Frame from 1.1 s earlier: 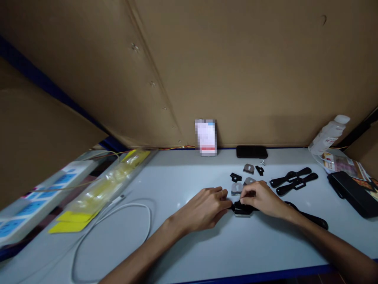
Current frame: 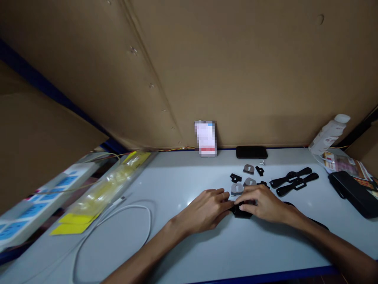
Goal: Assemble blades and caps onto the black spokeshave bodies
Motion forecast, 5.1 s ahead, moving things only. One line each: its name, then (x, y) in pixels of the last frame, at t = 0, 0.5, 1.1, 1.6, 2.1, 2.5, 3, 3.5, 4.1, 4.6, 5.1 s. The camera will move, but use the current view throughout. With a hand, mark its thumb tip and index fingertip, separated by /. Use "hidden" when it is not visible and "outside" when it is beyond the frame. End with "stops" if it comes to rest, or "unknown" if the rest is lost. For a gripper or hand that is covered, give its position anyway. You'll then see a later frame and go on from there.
left hand: (228, 209)/(231, 210) (230, 208)/(232, 209) (229, 209)/(232, 210) (229, 209)/(232, 210) (229, 209)/(232, 210) (229, 209)/(232, 209) (229, 209)/(232, 209) (229, 209)/(232, 209) (229, 210)/(232, 209) (230, 209)/(232, 208) (229, 208)/(238, 201)
right hand: (240, 206)/(234, 207) (241, 198)/(243, 203) (245, 198)/(242, 203) (242, 197)/(238, 200) (242, 205)/(246, 212) (242, 198)/(244, 205) (240, 203)/(239, 205) (240, 198)/(246, 209) (240, 196)/(248, 209) (240, 196)/(246, 210) (257, 207)/(249, 205)

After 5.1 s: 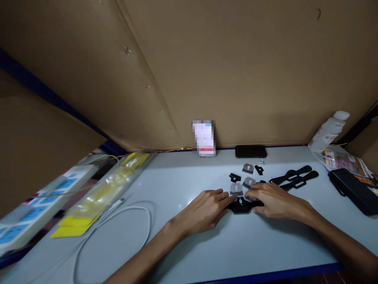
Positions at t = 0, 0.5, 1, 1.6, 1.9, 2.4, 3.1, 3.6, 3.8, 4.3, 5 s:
black spokeshave with blade and cap: (242, 207) (241, 206) (240, 206) (241, 207) (241, 207) (241, 206) (241, 207) (241, 207) (239, 209) (238, 210) (227, 210)
silver wing screw: (241, 201) (241, 201) (241, 201) (241, 201) (241, 201) (241, 201) (240, 201) (240, 202) (241, 203) (236, 204) (228, 204)
left hand: (228, 208)/(237, 200) (227, 209)/(232, 206) (227, 208)/(230, 208) (227, 208)/(237, 199) (227, 208)/(235, 202) (228, 208)/(235, 203) (227, 208)/(233, 205) (227, 208)/(235, 202) (229, 209)/(236, 203) (226, 209)/(233, 206) (213, 205)/(222, 199)
right hand: (256, 206)/(249, 204) (255, 203)/(245, 204) (255, 203)/(247, 203) (254, 203)/(244, 201) (254, 204)/(244, 201) (255, 203)/(244, 201) (250, 199)/(237, 198) (247, 201)/(239, 201) (243, 204)/(241, 202) (241, 203)/(240, 205) (262, 167)/(265, 174)

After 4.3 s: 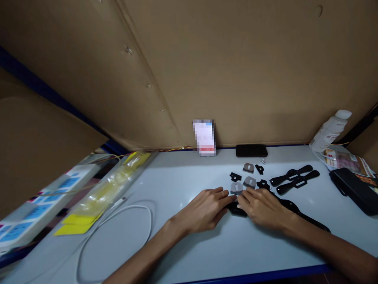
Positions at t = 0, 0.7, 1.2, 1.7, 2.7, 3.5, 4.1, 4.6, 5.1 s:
black spokeshave with blade and cap: (239, 209) (228, 209) (225, 213) (190, 181) (185, 177) stops
black spokeshave body: (289, 207) (289, 207) (289, 207) (285, 202) (252, 216) (246, 209) stops
slotted steel blade: (236, 188) (236, 188) (236, 188) (236, 188) (236, 188) (245, 188) (248, 190) (245, 206) (247, 216)
silver wing screw: (236, 203) (228, 203) hidden hidden (185, 175) stops
left hand: (227, 208)/(233, 205) (214, 204)/(223, 198) (225, 202)/(227, 210) (201, 185)/(209, 189) (241, 217)/(237, 210) (237, 212)/(230, 216) (234, 211)/(237, 209) (231, 207)/(236, 206) (234, 210)/(236, 209)
right hand: (241, 203)/(240, 204) (263, 167)/(266, 173) (269, 160)/(274, 170) (281, 197)/(274, 196) (247, 196)/(244, 199) (252, 192)/(244, 184) (250, 188)/(252, 187) (246, 199)/(245, 204) (249, 189)/(244, 193)

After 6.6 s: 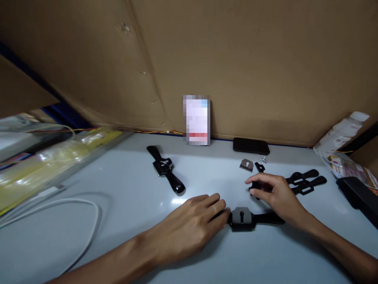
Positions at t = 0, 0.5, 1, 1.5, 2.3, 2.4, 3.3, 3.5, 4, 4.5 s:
small black cap plate: (255, 188) (243, 213) (241, 215) (239, 221) (241, 221) stops
silver wing screw: hidden hidden hidden hidden hidden (277, 201) (277, 201) (277, 201) (277, 201) (263, 181)
left hand: (224, 217)/(227, 220) (233, 233)/(231, 217) (230, 226)/(229, 221) (234, 235)/(230, 220) (230, 233)/(233, 216) (230, 233)/(234, 216) (227, 230)/(246, 217) (227, 229)/(244, 217) (227, 230)/(244, 215) (229, 232)/(241, 220)
right hand: (251, 190)/(249, 187) (249, 202)/(249, 205) (245, 209)/(238, 207) (243, 211)/(245, 217) (252, 202)/(245, 194) (271, 171)/(268, 175) (274, 182)/(273, 186) (274, 181)/(274, 186) (276, 182)/(272, 183) (267, 181)/(264, 185)

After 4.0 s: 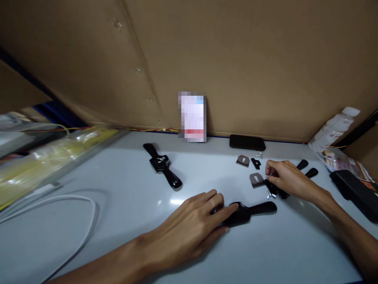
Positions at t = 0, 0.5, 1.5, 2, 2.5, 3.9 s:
silver wing screw: (271, 195) (258, 175) (247, 195) (245, 191) (251, 191) hidden
left hand: (223, 222)/(239, 207) (224, 224)/(236, 212) (222, 219)/(235, 215) (221, 219)/(235, 214) (219, 219)/(234, 214) (218, 218)/(232, 217)
right hand: (271, 176)/(267, 178) (262, 175)/(259, 179) (243, 198)/(244, 195) (247, 190)/(244, 191) (262, 193)/(245, 192) (243, 209)/(231, 208)

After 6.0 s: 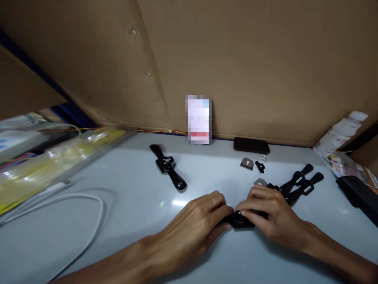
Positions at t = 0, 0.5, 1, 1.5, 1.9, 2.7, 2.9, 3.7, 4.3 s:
left hand: (227, 219)/(233, 221) (228, 222)/(235, 217) (227, 227)/(241, 216) (228, 225)/(235, 222) (228, 224)/(239, 218) (227, 225)/(243, 214) stops
right hand: (242, 207)/(236, 213) (244, 206)/(247, 216) (244, 214)/(239, 220) (245, 207)/(248, 219) (244, 208)/(250, 223) (242, 209)/(239, 218) (244, 209)/(242, 217) (245, 208)/(248, 220) (244, 208)/(243, 216)

